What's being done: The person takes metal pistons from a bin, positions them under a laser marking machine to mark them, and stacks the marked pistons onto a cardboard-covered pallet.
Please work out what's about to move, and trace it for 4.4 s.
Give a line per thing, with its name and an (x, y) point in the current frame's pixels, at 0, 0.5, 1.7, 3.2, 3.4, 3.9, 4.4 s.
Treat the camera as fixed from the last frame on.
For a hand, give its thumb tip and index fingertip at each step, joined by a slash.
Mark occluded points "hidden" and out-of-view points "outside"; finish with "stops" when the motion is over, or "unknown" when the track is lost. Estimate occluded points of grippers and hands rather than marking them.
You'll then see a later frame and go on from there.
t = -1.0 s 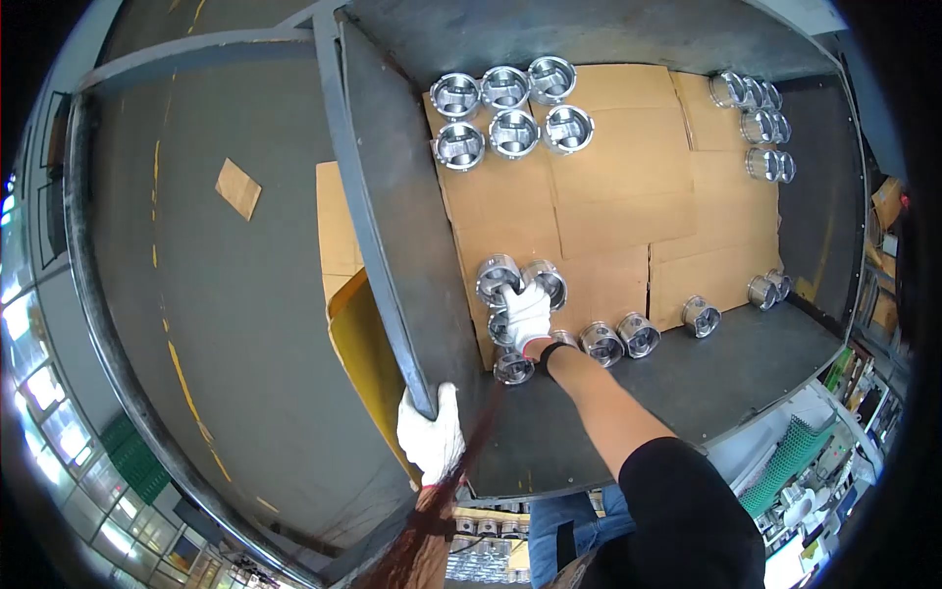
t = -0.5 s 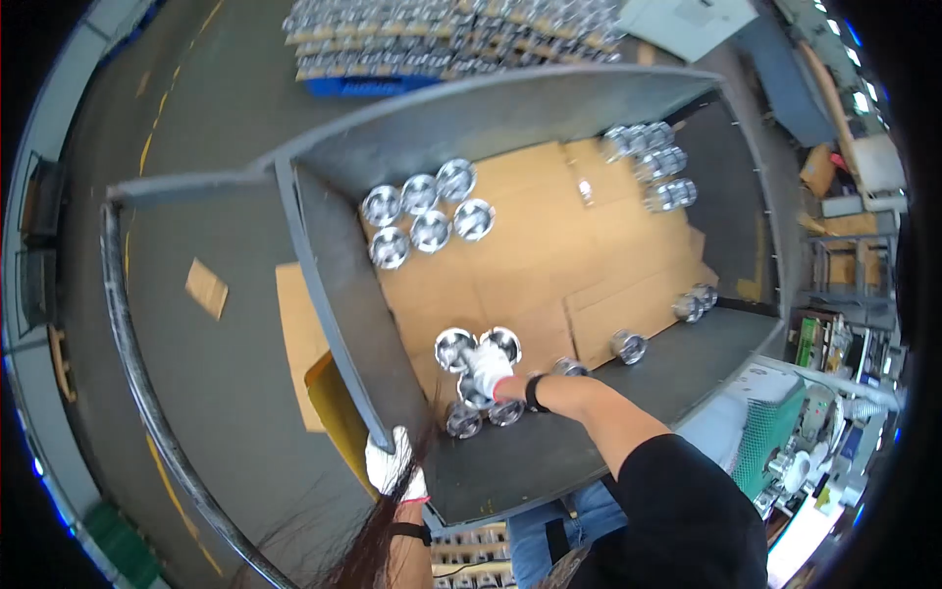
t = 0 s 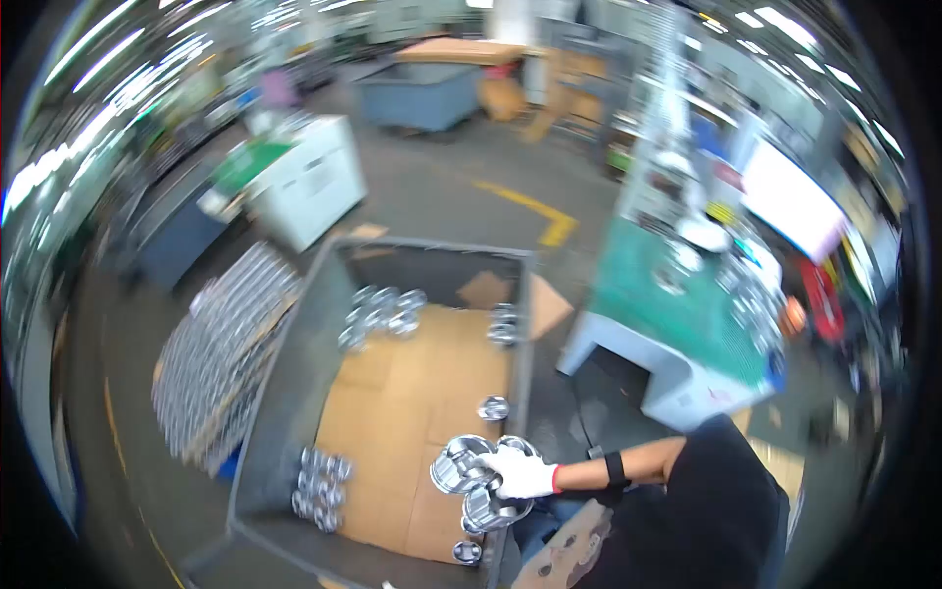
bunch of three metal pistons: (486, 479) (702, 351) (719, 291) stops
white work glove: hidden hidden (634, 263) hidden (658, 303) (654, 312) (648, 302)
left hand: (386, 571)/(387, 573) (455, 462)/(453, 462) (630, 233)/(638, 230) unknown
right hand: (497, 487)/(478, 467) (703, 343)/(703, 333) (639, 226)/(632, 236) unknown

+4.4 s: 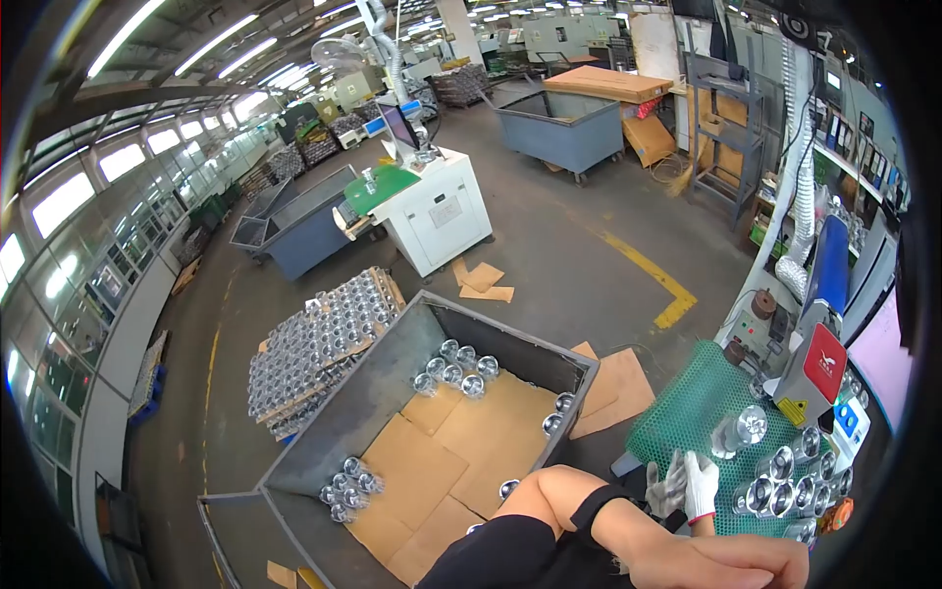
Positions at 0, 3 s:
white work glove: (664, 487) (684, 503)
right hand: (689, 455)/(684, 461) (700, 474)/(693, 478)

